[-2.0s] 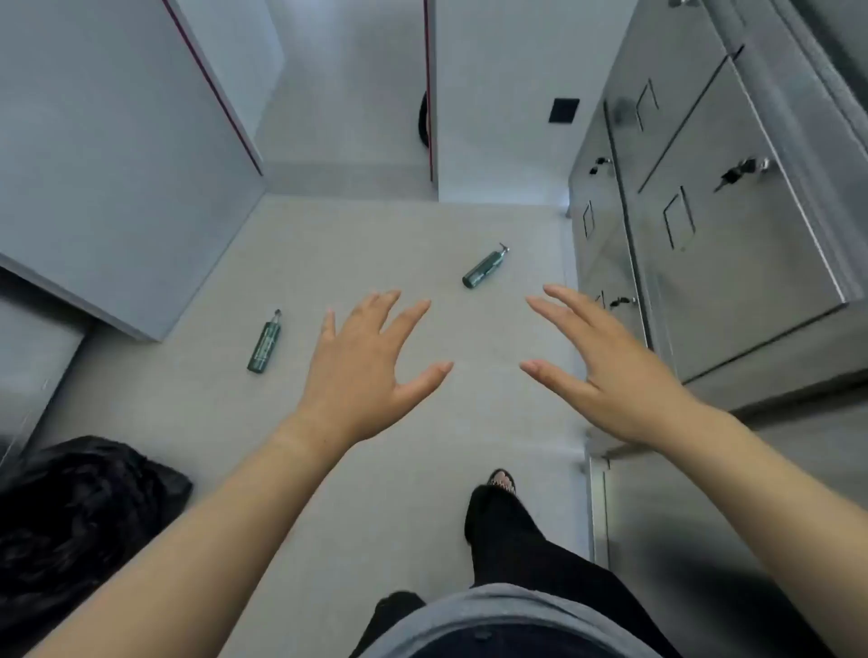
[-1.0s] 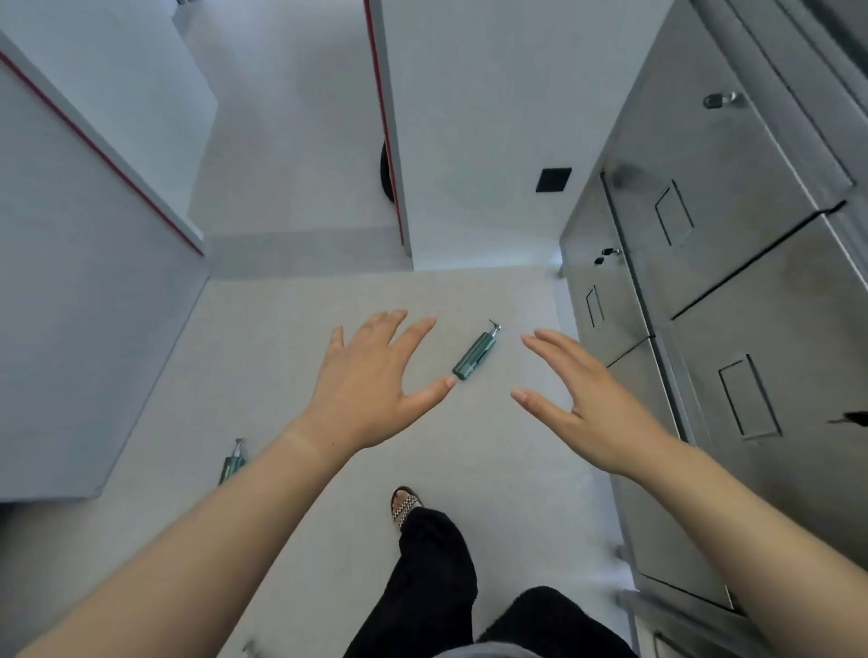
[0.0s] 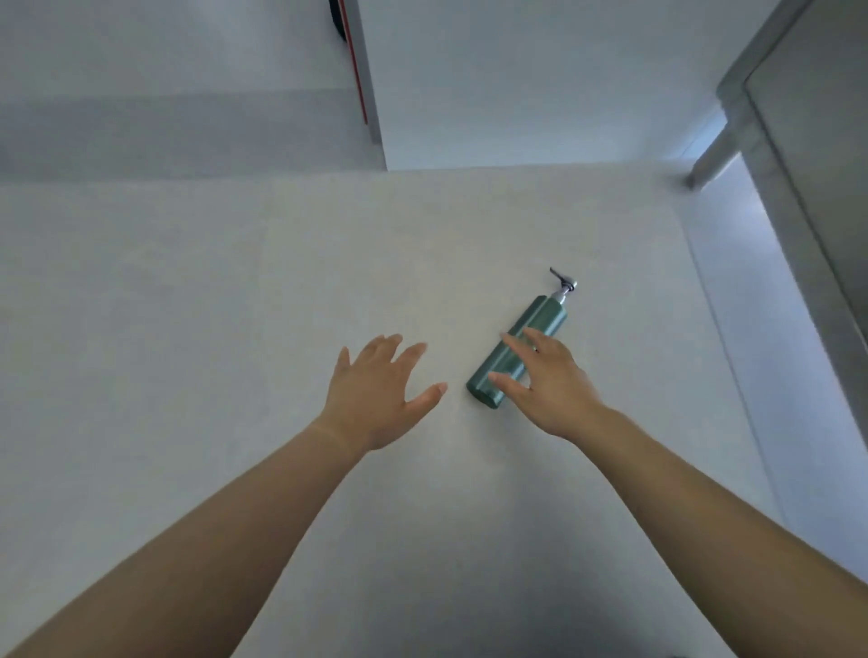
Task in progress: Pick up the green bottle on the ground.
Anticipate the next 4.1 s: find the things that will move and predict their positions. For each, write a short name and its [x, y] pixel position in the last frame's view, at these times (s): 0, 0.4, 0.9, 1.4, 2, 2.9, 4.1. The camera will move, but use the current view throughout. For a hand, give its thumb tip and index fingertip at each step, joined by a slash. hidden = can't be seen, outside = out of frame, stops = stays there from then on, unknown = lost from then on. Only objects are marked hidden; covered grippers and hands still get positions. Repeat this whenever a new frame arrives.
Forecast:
green pump bottle: [519, 347] [519, 347] [521, 425] [506, 460] [500, 455] hidden hidden
left hand: [440, 383]/[420, 340] [424, 431]/[413, 390] [416, 476]/[409, 427] [412, 474]/[409, 430] [391, 476]/[389, 434] unknown
right hand: [491, 371]/[503, 330] [481, 406]/[490, 369] [493, 428]/[536, 386] [484, 461]/[513, 402] [481, 459]/[504, 395] unknown

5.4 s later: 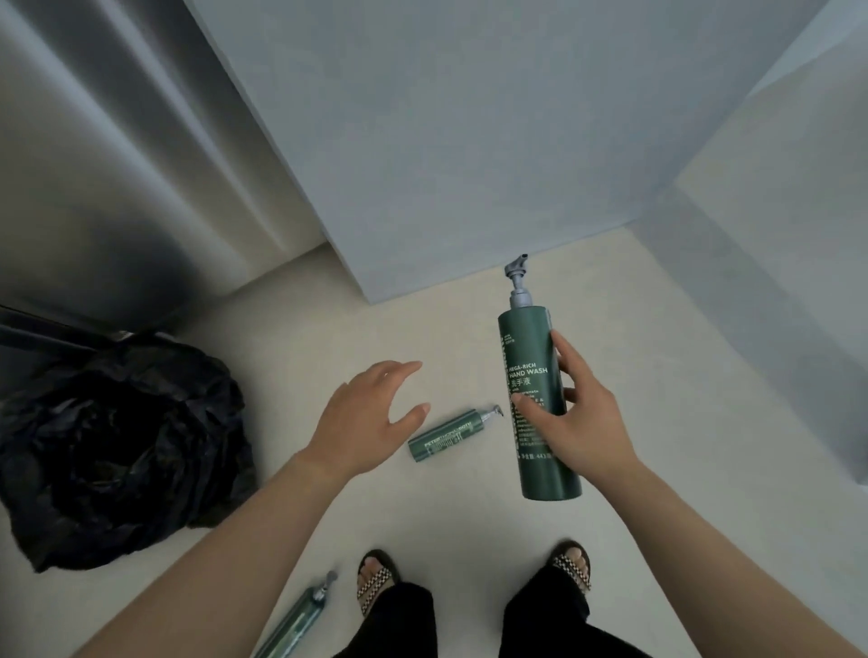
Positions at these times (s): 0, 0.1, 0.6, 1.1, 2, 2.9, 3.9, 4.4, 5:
green pump bottle: [537, 396] [534, 406] [503, 426] [513, 436] [467, 394] outside outside outside outside
green pump bottle: [449, 433] [449, 433] [446, 437] [444, 429] [183, 463] hidden outside outside outside
left hand: [424, 402]/[417, 361] [434, 403]/[428, 371] [450, 436]/[454, 415] [445, 439]/[447, 411] [85, 569]/outside unknown
right hand: [517, 399]/[552, 329] [513, 407]/[546, 355] [482, 431]/[506, 403] [490, 437]/[516, 410] [387, 540]/[476, 260] unknown

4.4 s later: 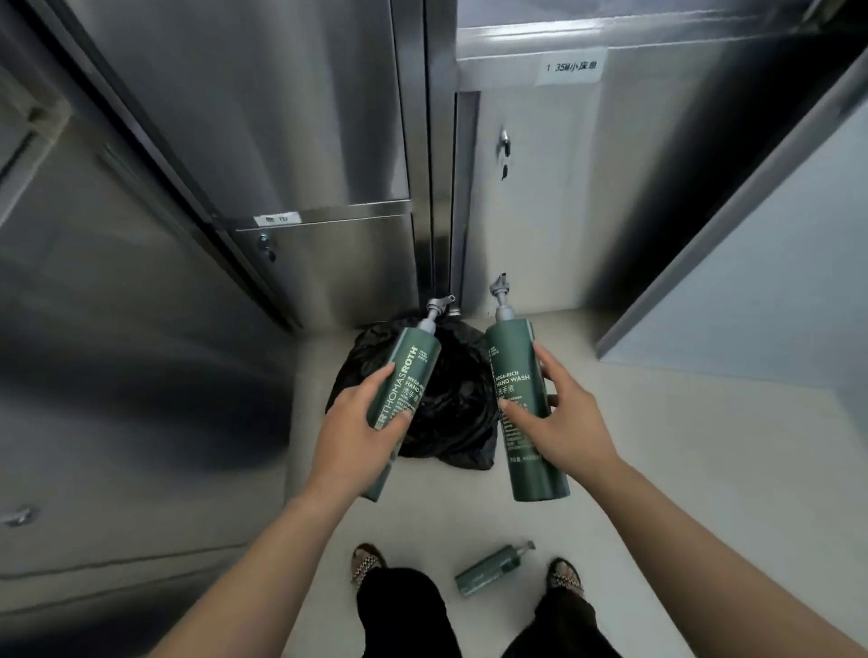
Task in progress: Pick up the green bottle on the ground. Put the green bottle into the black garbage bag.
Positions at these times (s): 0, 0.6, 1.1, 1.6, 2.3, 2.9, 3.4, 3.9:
green pump bottle: [525, 403] [506, 414] [476, 423] [472, 418] [485, 418] [442, 388] stops
green pump bottle: [397, 404] [378, 388] [401, 406] [415, 417] [426, 388] stops
left hand: [406, 409]/[389, 358] [387, 389]/[378, 351] [410, 414]/[404, 392] [424, 429]/[418, 411] [408, 421]/[402, 403] [409, 431]/[403, 412] [441, 439]/[439, 419] [481, 488]/[493, 474]
right hand: [499, 405]/[530, 340] [483, 401]/[514, 356] [457, 426]/[475, 399] [456, 435]/[470, 411] [460, 434]/[475, 411] [439, 396]/[454, 378] [470, 441]/[478, 423] [511, 525]/[527, 518]

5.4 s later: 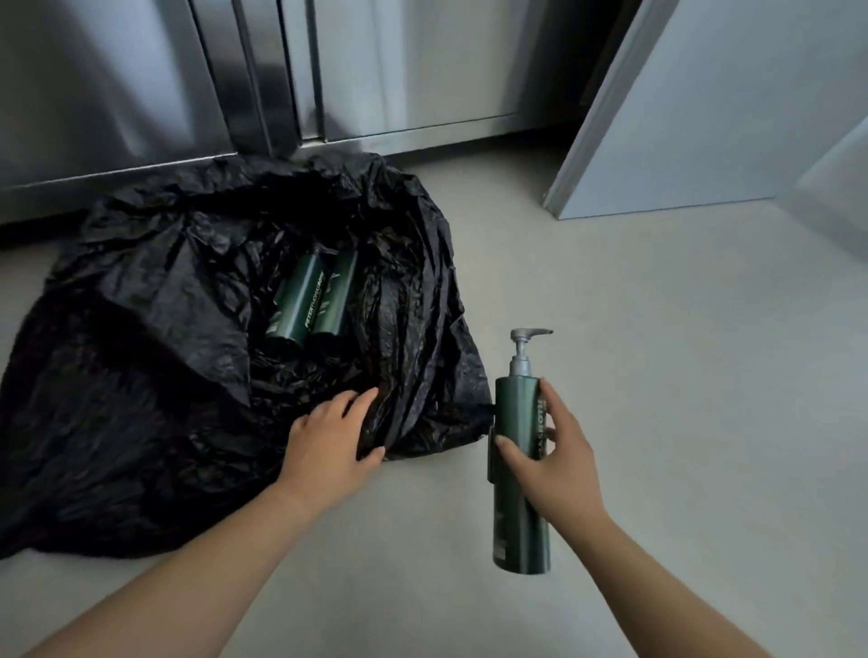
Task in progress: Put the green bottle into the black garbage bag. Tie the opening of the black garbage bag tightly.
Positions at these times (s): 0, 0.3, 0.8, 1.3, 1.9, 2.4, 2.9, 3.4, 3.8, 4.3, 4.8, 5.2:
green pump bottle: [521, 468] [423, 366] [324, 224] [328, 272] [341, 226] stops
black garbage bag: [244, 346] [244, 346] [244, 346] [244, 346] [244, 346] [244, 346] [312, 297] [319, 279] [308, 273] [317, 271] [339, 206] [310, 256]
left hand: [383, 443]/[371, 384] [368, 429]/[363, 378] [254, 323]/[231, 284] [243, 300]/[210, 268] [298, 254]/[281, 224] [355, 265]/[339, 254] [402, 264]/[376, 251] [325, 218]/[329, 202] [359, 232]/[364, 211] [381, 222]/[367, 221] [309, 106]/[319, 73] [347, 231]/[346, 199]
right hand: [498, 438]/[540, 376] [409, 339]/[445, 273] [291, 206]/[319, 139] [292, 235]/[313, 190] [339, 247]/[324, 203] [349, 206]/[341, 168] [413, 220]/[408, 185] [397, 210]/[391, 170] [396, 196]/[395, 165] [434, 186]/[428, 167] [384, 135]/[384, 108] [342, 191]/[317, 164]

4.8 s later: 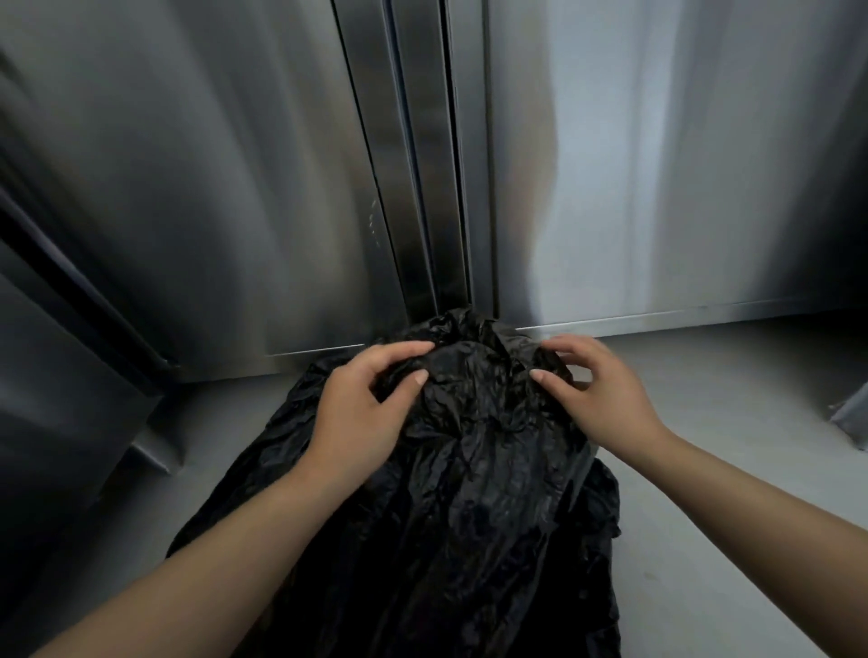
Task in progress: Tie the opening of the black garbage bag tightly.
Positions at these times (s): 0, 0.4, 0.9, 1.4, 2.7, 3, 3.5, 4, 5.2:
black garbage bag: [427, 488] [411, 514] [420, 517] [423, 518] [412, 496] [399, 497] [394, 501] [406, 495] [400, 498]
left hand: [427, 371]/[439, 347] [447, 494]/[453, 460] [488, 475]/[496, 459] [486, 454]/[495, 446] [394, 380]/[392, 355] [366, 407]/[358, 382] [357, 411]/[347, 383] [382, 435]/[377, 411] [405, 422]/[412, 424]
right hand: [529, 373]/[534, 347] [455, 445]/[443, 402] [587, 438]/[588, 436] [619, 469]/[619, 466] [352, 451]/[377, 386] [390, 445]/[388, 418] [302, 454]/[335, 399] [409, 415]/[404, 418] [398, 443]/[395, 408]

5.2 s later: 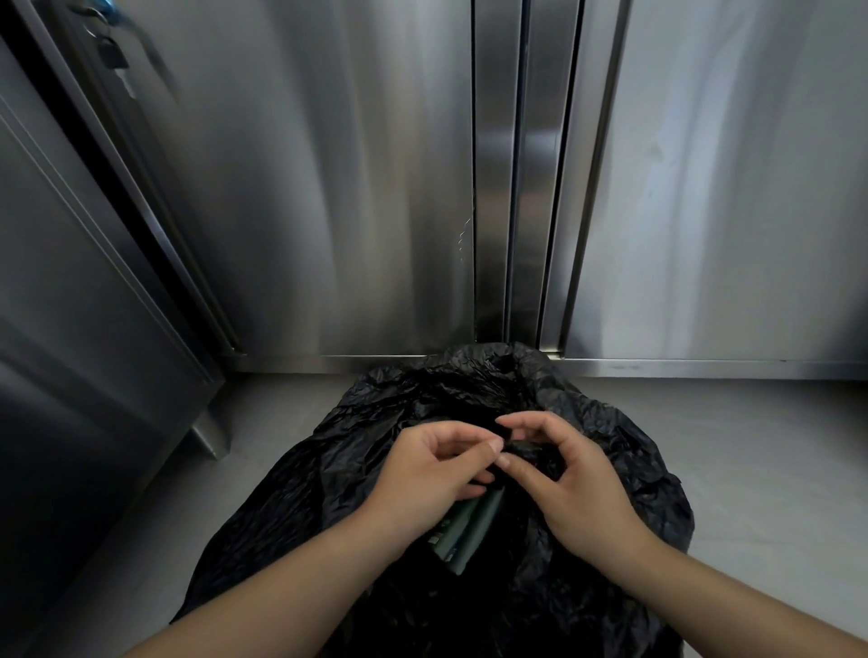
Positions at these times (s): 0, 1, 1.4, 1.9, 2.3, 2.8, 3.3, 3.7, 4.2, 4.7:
black garbage bag: [454, 516] [441, 515] [415, 524] [367, 529] [370, 539] [383, 541] [384, 531] [547, 283] [531, 424] [523, 405]
left hand: [501, 441]/[512, 444] [387, 482]/[388, 467] [291, 505]/[295, 493] [201, 570]/[206, 553] [175, 605]/[167, 576] [175, 578]/[176, 555] [285, 367]/[280, 348] outside [488, 244]/[512, 237] [456, 277]/[510, 290]
right hand: [491, 461]/[493, 426] [444, 465]/[444, 468] [384, 482]/[383, 479] [311, 517]/[310, 512] [311, 524]/[308, 518] [309, 517]/[306, 512] [409, 370]/[407, 367] outside [564, 254]/[568, 252] [548, 281]/[550, 285]

